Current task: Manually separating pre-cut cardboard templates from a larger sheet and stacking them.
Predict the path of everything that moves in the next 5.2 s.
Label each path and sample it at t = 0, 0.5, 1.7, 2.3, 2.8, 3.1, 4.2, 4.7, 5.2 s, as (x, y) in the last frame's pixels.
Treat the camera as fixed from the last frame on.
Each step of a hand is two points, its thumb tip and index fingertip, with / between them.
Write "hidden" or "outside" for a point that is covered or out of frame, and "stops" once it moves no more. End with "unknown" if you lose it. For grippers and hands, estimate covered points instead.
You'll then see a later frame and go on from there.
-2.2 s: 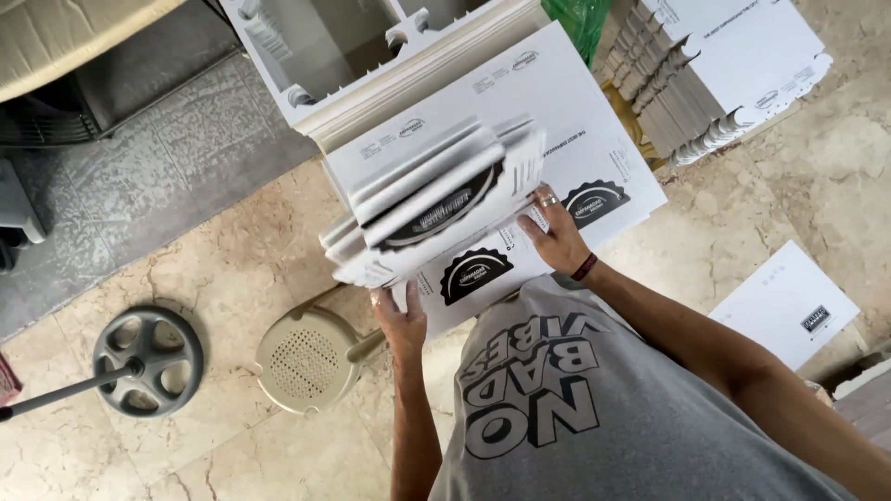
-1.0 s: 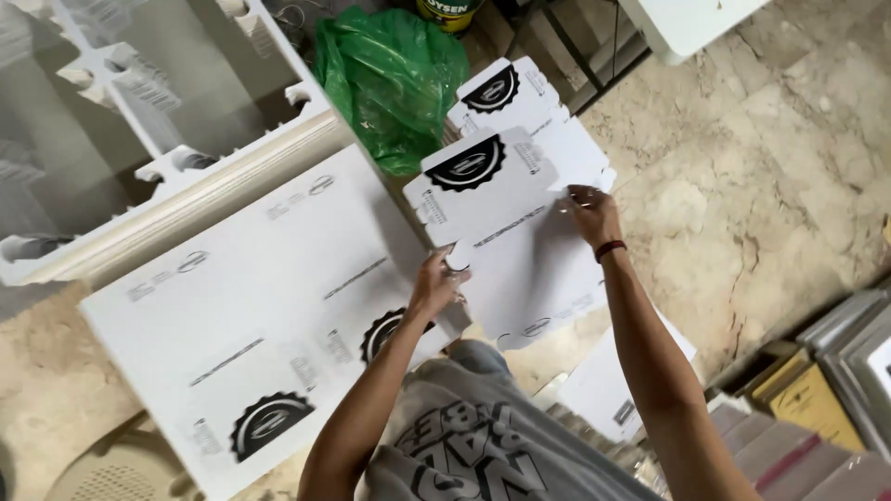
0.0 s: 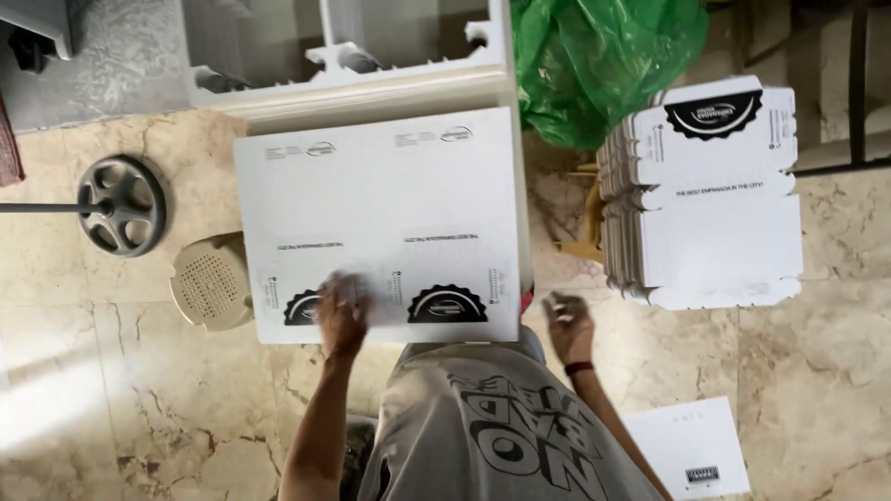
large white pre-cut printed cardboard sheets: (376, 227) (382, 231) (356, 234) (367, 268) (375, 268) (354, 276) (345, 257) (355, 269) (369, 256)
left hand: (367, 293)/(354, 292) (275, 312)/(259, 309) (254, 319)/(249, 306) (234, 330)/(242, 313) (307, 341)/(270, 330) (458, 349)/(447, 289) (472, 260)/(451, 216) (449, 276)/(461, 227) (401, 332)/(395, 261)
right hand: (544, 300)/(556, 297) (521, 306)/(530, 306) (475, 314)/(496, 313) (465, 364)/(471, 366) (501, 363)/(497, 358) (470, 369)/(494, 372) (494, 270)/(483, 293) (513, 287)/(505, 301) (442, 376)/(436, 355)

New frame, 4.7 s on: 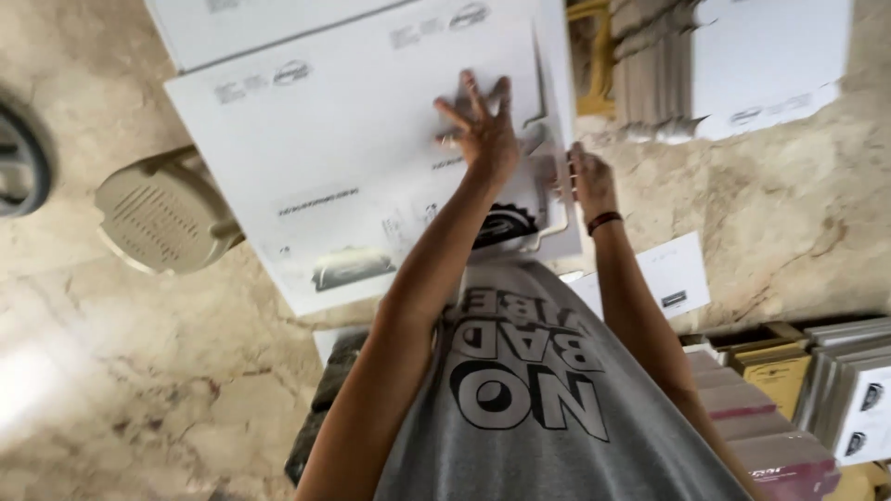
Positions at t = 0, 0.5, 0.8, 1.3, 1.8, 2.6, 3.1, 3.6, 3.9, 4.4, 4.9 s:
large white pre-cut printed cardboard sheets: (379, 156) (383, 139) (370, 163) (384, 166) (383, 167) (398, 173) (381, 161) (391, 155) (401, 156) (371, 159) (346, 173)
left hand: (496, 144)/(505, 79) (447, 221)/(428, 137) (392, 192)/(434, 140) (378, 262)/(387, 199) (363, 252)/(386, 206) (298, 251)/(330, 207) (254, 280)/(229, 268) (276, 269)/(298, 271) (269, 265)/(301, 270) (263, 226)/(289, 236) (252, 231)/(285, 234)
right hand: (575, 142)/(561, 162) (478, 262)/(466, 244) (457, 276)/(450, 249) (407, 286)/(404, 281) (385, 283)/(400, 282) (335, 293)/(339, 293) (330, 305)/(327, 297) (313, 259)/(337, 267) (306, 253)/(322, 262) (292, 258)/(327, 256) (250, 220)/(291, 238)

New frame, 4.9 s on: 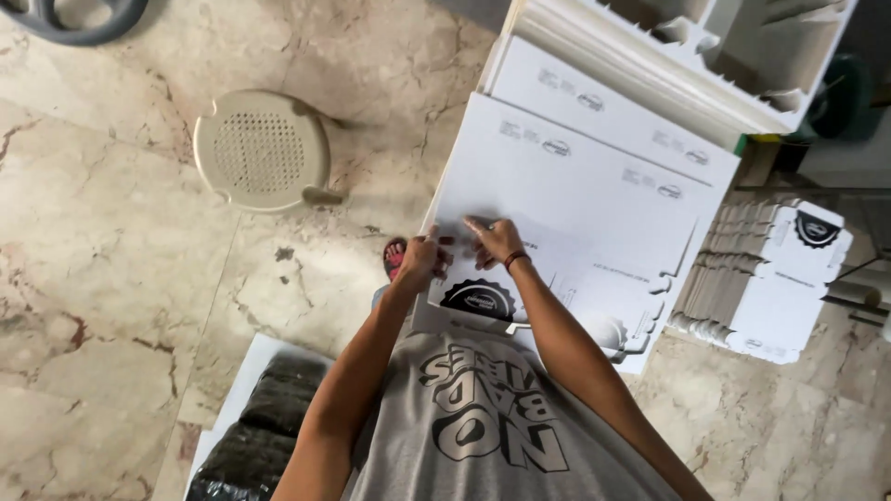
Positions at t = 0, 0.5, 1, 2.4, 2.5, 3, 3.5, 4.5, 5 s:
large white pre-cut printed cardboard sheets: (568, 234) (565, 232) (583, 225) (559, 237) (562, 241) (569, 236) (565, 250) (597, 244) (576, 245)
left hand: (434, 224)/(451, 242) (445, 224)/(462, 248) (440, 223)/(449, 241) (434, 232)/(439, 241) (438, 240)/(440, 245) (431, 287)/(435, 280) (435, 291)/(409, 274) (544, 247)/(548, 193) (573, 286)/(554, 303)
right hand: (462, 218)/(473, 250) (456, 227)/(471, 255) (479, 225)/(483, 245) (600, 451)/(579, 429) (590, 443)/(573, 423) (576, 323)/(573, 313) (528, 307)/(544, 322) (600, 319)/(605, 348) (545, 318)/(562, 336)

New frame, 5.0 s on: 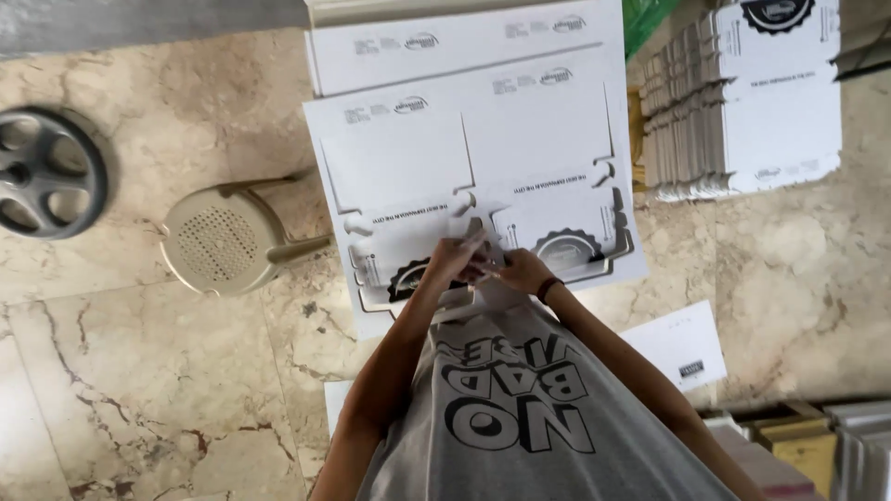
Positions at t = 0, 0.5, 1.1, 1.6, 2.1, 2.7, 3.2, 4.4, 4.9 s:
large white pre-cut printed cardboard sheets: (476, 188) (479, 176) (480, 168) (482, 172) (479, 173) (478, 169) (486, 166) (486, 180) (482, 220)
left hand: (487, 230)/(485, 253) (501, 228)/(496, 240) (491, 228)/(494, 235) (503, 222)/(495, 235) (481, 211)/(502, 221) (475, 197)/(492, 210) (489, 184)/(511, 213) (459, 143)/(444, 107) (470, 119)/(454, 110)
right hand: (488, 269)/(512, 279) (506, 189)/(515, 214) (496, 191)/(523, 213) (493, 195)/(522, 215) (493, 196)/(523, 214) (500, 189)/(511, 203) (490, 187)/(518, 215) (570, 282)/(552, 306) unknown

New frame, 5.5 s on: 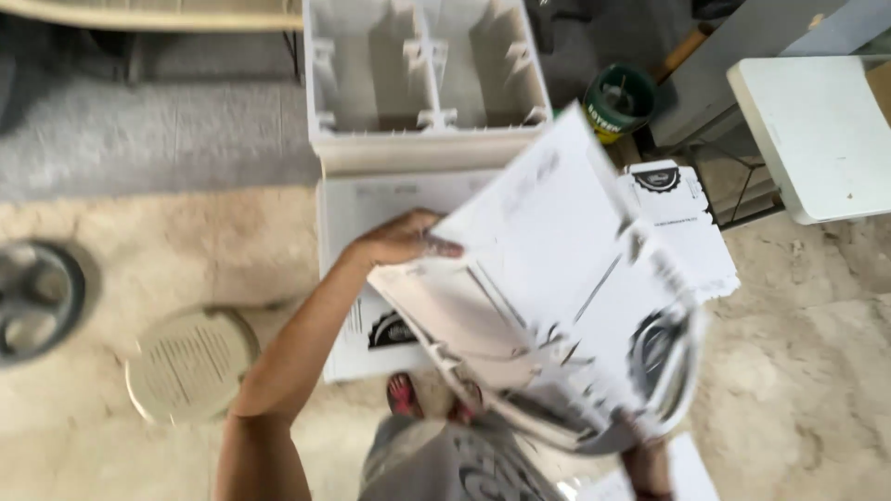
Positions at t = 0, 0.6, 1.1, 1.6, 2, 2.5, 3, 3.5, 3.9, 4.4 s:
large white pre-cut printed cardboard sheets: (546, 313) (494, 263) (452, 290) (442, 264) (431, 269) (434, 261) (446, 258) (439, 266) (456, 254) (453, 260)
left hand: (461, 256)/(465, 244) (442, 403)/(481, 391) (379, 408)/(353, 417) (330, 381)/(316, 362) (437, 323)/(415, 298) (554, 314)/(542, 264) (560, 324)/(555, 280) (559, 335)/(564, 288) (549, 328)/(556, 285) (538, 322)/(547, 288)
right hand: (603, 418)/(608, 398) (499, 190)/(491, 142) (589, 324)/(581, 326) (557, 328)/(558, 329) (561, 331)/(562, 331) (562, 332)/(570, 340) (569, 342)/(575, 351) (565, 358)/(565, 364) (577, 325)/(574, 335) (570, 335)/(581, 346)

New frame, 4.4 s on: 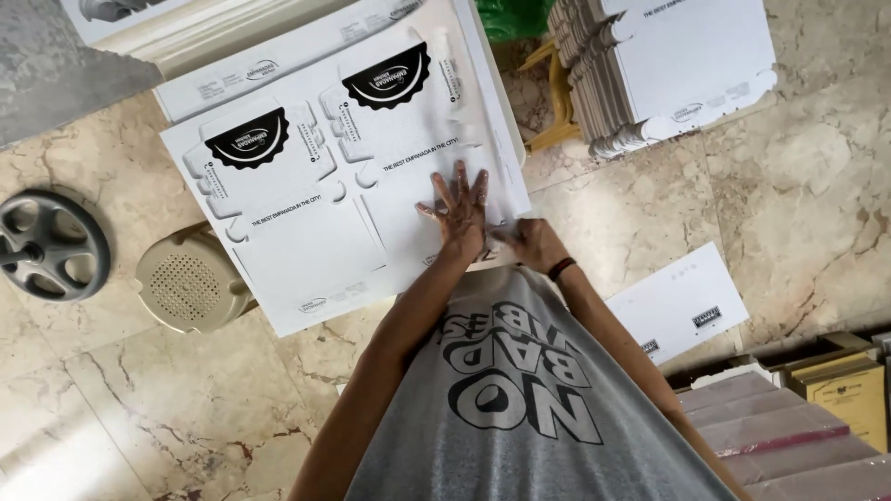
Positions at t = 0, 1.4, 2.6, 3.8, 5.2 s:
large white pre-cut printed cardboard sheets: (348, 174) (353, 186) (360, 173) (350, 181) (330, 214)
bunch of white die-cut box templates with black logo: hidden (427, 161) (434, 151) (423, 157) (491, 169)
left hand: (475, 216)/(480, 173) (419, 225)/(446, 220) (417, 258)/(447, 209) (475, 298)/(478, 245) (441, 286)/(437, 263)
right hand: (503, 234)/(517, 243) (401, 284)/(405, 287) (404, 263)/(400, 269) (518, 240)/(531, 237) (567, 212)/(575, 208)

